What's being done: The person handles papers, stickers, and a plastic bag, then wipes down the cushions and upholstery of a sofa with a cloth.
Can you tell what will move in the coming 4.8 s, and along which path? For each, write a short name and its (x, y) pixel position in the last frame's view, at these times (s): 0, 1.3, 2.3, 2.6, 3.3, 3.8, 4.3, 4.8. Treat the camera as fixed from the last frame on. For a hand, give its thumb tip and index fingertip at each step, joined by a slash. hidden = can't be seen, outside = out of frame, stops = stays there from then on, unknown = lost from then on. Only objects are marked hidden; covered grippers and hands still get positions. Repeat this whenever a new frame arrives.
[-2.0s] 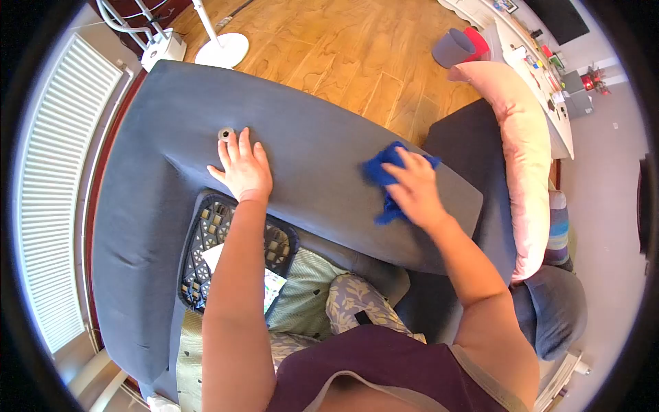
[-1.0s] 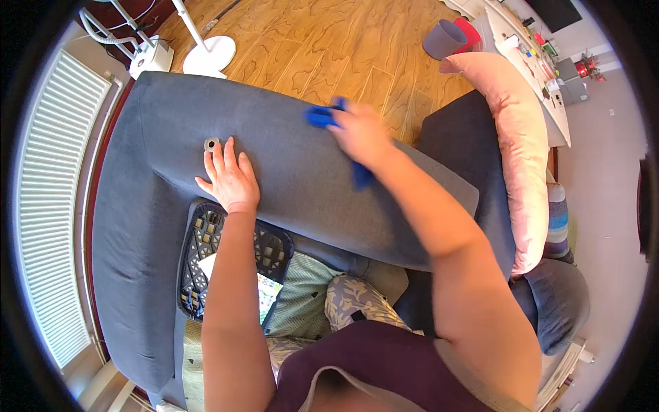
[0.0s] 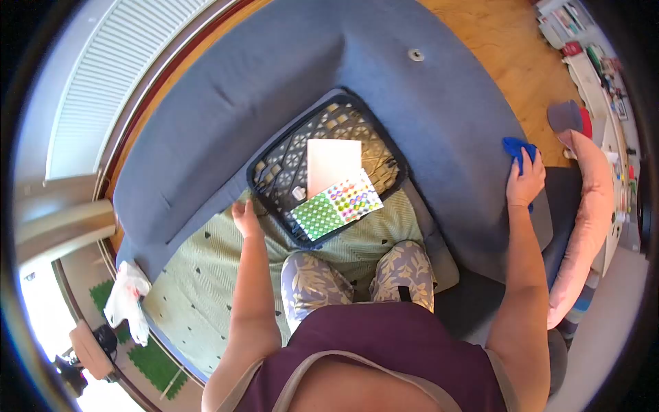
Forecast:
blue cleaning cloth: (518, 157) (523, 161) (523, 165) (521, 166) (528, 265) (496, 263) (469, 68) (549, 221)
black plastic basket holding papers and stickers: (327, 170) (261, 211) (244, 240) (244, 240) (244, 240) (244, 240) hidden hidden
left hand: (256, 197)/(249, 197) (209, 244)/(200, 242) (347, 155)/(331, 144) (346, 155)/(330, 144) (349, 153)/(332, 142) (505, 263)/(508, 249) (470, 74)/(471, 58) (543, 212)/(553, 214)
right hand: (520, 162)/(527, 150) (522, 170)/(528, 156) (520, 172)/(527, 157) (518, 174)/(529, 158) (544, 270)/(543, 258) (491, 320)/(503, 301) (518, 321)/(526, 320) (517, 326)/(524, 323)

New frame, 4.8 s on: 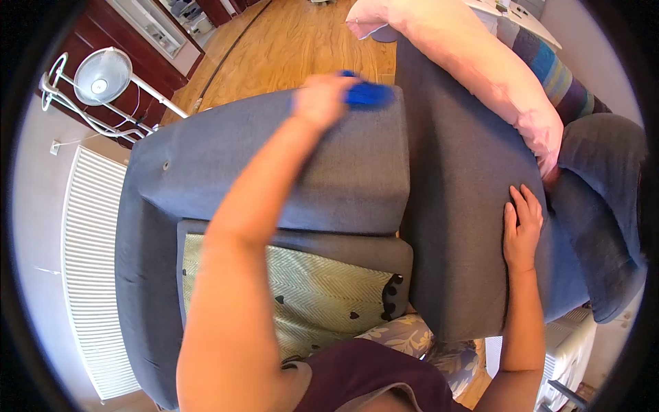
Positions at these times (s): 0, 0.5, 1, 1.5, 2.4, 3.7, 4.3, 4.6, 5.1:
blue cleaning cloth: (353, 93) (411, 104) (216, 139) (188, 161) (230, 116) (193, 116) (295, 115) (184, 172) (195, 176)
left hand: (331, 100)/(345, 84) (393, 109)/(409, 96) (228, 146)/(228, 128) (199, 164)/(199, 146) (250, 118)/(251, 103) (201, 107)/(196, 109) (285, 126)/(297, 112) (201, 181)/(201, 164) (201, 191)/(200, 170)

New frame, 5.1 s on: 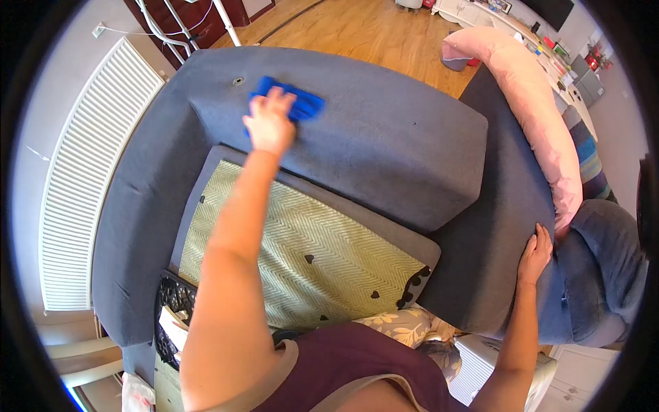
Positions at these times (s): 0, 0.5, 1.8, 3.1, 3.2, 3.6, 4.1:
blue cleaning cloth: (286, 103) (249, 93) (441, 179) (414, 143) (404, 129) (276, 77) (281, 67)
left hand: (285, 120)/(294, 100) (247, 111)/(254, 91) (425, 203)/(454, 193) (410, 163)/(430, 144) (391, 149)/(413, 129) (258, 72)/(262, 59) (287, 66)/(269, 58)

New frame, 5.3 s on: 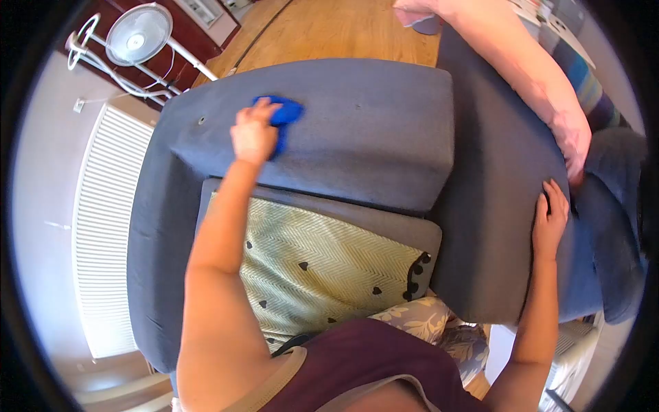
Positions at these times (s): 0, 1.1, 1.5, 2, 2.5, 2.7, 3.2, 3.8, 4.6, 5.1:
blue cleaning cloth: (276, 118) (214, 125) (180, 152) (201, 165) (193, 152) (185, 149) (264, 156) (298, 189) (240, 160) (286, 156)
left hand: (266, 126)/(277, 108) (213, 133)/(213, 120) (185, 151)/(176, 145) (192, 167)/(186, 160) (190, 162)/(183, 144) (196, 157)/(181, 146) (260, 167)/(265, 153) (296, 192)/(277, 179) (244, 167)/(245, 163) (288, 175)/(288, 161)
right hand: (545, 197)/(547, 184) (343, 126)/(347, 106) stops

